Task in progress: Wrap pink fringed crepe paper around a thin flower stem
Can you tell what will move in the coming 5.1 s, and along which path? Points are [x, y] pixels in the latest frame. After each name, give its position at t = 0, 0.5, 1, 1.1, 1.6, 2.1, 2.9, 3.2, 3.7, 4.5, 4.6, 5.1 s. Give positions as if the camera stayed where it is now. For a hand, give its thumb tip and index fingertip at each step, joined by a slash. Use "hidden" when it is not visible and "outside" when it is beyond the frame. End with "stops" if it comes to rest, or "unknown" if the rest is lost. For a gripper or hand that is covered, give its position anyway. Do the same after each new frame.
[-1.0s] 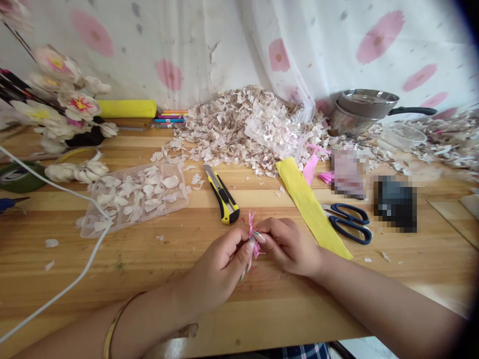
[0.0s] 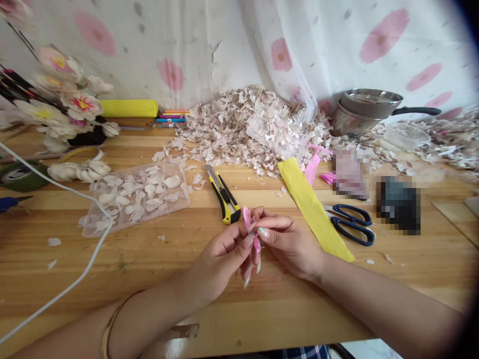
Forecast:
pink fringed crepe paper strip: [251, 229] [254, 230] [256, 233] [255, 231] [256, 237] [253, 235] [255, 237] [256, 239] [255, 238] [252, 231] [250, 229] [247, 229]
left hand: [257, 237]/[258, 245] [261, 238]/[258, 253] [260, 238]/[257, 256] [260, 238]/[258, 254] [262, 244]/[260, 260] [254, 242]/[256, 256] [255, 244]/[257, 256] [257, 246]/[256, 261] [256, 243]/[259, 257] [254, 241]/[257, 246] stops
right hand: [260, 234]/[253, 230] [260, 237]/[254, 233] [260, 238]/[257, 241] [259, 239]/[260, 243] [272, 240]/[264, 225] [259, 234]/[259, 243] [260, 236]/[263, 253] [257, 239]/[268, 260] [260, 239]/[261, 247] [259, 236]/[262, 244] [256, 240]/[260, 244] [258, 242]/[259, 248]

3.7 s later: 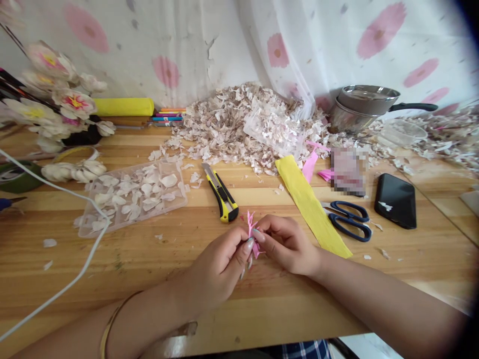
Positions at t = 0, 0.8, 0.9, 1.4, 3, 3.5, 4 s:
pink fringed crepe paper strip: [252, 235] [249, 229] [247, 227] [244, 226] [244, 226] [239, 226] [243, 223]
left hand: [253, 241]/[256, 254] [251, 239]/[254, 243] [251, 238]/[254, 241] [248, 236]/[253, 242] [245, 237]/[250, 236] unknown
right hand: [257, 236]/[258, 245] [255, 233]/[260, 242] [252, 237]/[258, 242] [255, 240]/[257, 246] [263, 255]/[249, 244] [251, 246]/[240, 235] [258, 242]/[249, 232]

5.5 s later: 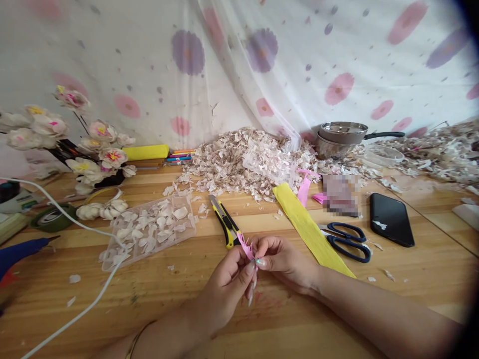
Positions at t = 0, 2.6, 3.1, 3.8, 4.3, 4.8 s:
left hand: [255, 262]/[259, 266] [258, 265]/[257, 258] [262, 262]/[264, 265] [262, 259]/[271, 251] [258, 256]/[265, 247] [263, 259]/[268, 253]
right hand: [259, 266]/[260, 262] [267, 261]/[256, 253] [265, 268]/[254, 257] [265, 258]/[259, 258] [263, 250]/[255, 256] [265, 255]/[267, 259]

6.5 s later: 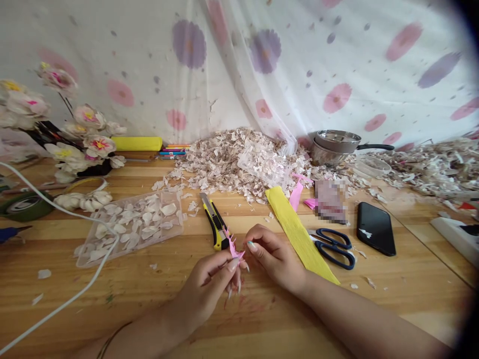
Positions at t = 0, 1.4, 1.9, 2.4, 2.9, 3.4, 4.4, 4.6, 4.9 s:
pink fringed crepe paper strip: [234, 251] [237, 254] [239, 259] [242, 261] [240, 261] [243, 261] [244, 264] stops
left hand: [239, 260]/[245, 274] [241, 263]/[243, 282] [243, 265]/[239, 287] [244, 269]/[240, 291] [244, 271]/[243, 290] [244, 273]/[243, 292] stops
right hand: [248, 246]/[244, 249] [249, 250]/[250, 254] [250, 272]/[243, 270] [247, 269]/[258, 282] [245, 275]/[250, 280] [243, 267]/[253, 282] [243, 265]/[257, 287] [248, 273]/[257, 285] [244, 272]/[251, 284]

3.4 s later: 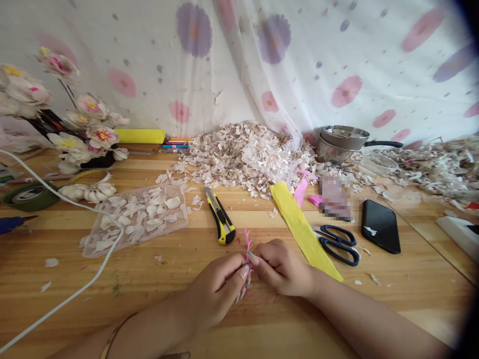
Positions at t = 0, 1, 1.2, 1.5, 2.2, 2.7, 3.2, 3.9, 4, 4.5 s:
right hand: [249, 260]/[259, 276] [249, 259]/[263, 280] [255, 267]/[262, 278] [250, 266]/[257, 277] [248, 258]/[263, 277] [255, 257]/[257, 271] [251, 257]/[253, 265] [258, 255]/[261, 270] [256, 259]/[258, 269] [256, 255]/[261, 276]

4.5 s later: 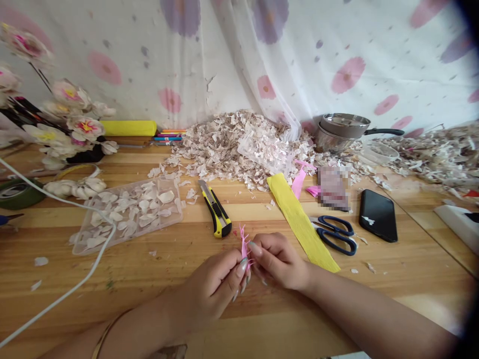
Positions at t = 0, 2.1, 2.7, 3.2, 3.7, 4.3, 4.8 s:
pink fringed crepe paper strip: [245, 250] [243, 255] [246, 254] [246, 255] [246, 263] [251, 267] [250, 271]
left hand: [247, 265]/[244, 285] [244, 261]/[242, 277] [249, 260]/[243, 275] [250, 263]/[244, 277] [246, 268]/[241, 285] [254, 268]/[249, 286] [249, 254]/[249, 256]
right hand: [251, 248]/[257, 269] [431, 205]/[409, 207] [456, 227]/[447, 231] [432, 222]/[434, 225] [418, 219]/[424, 221] [250, 252]/[246, 250] [251, 257]/[246, 244]

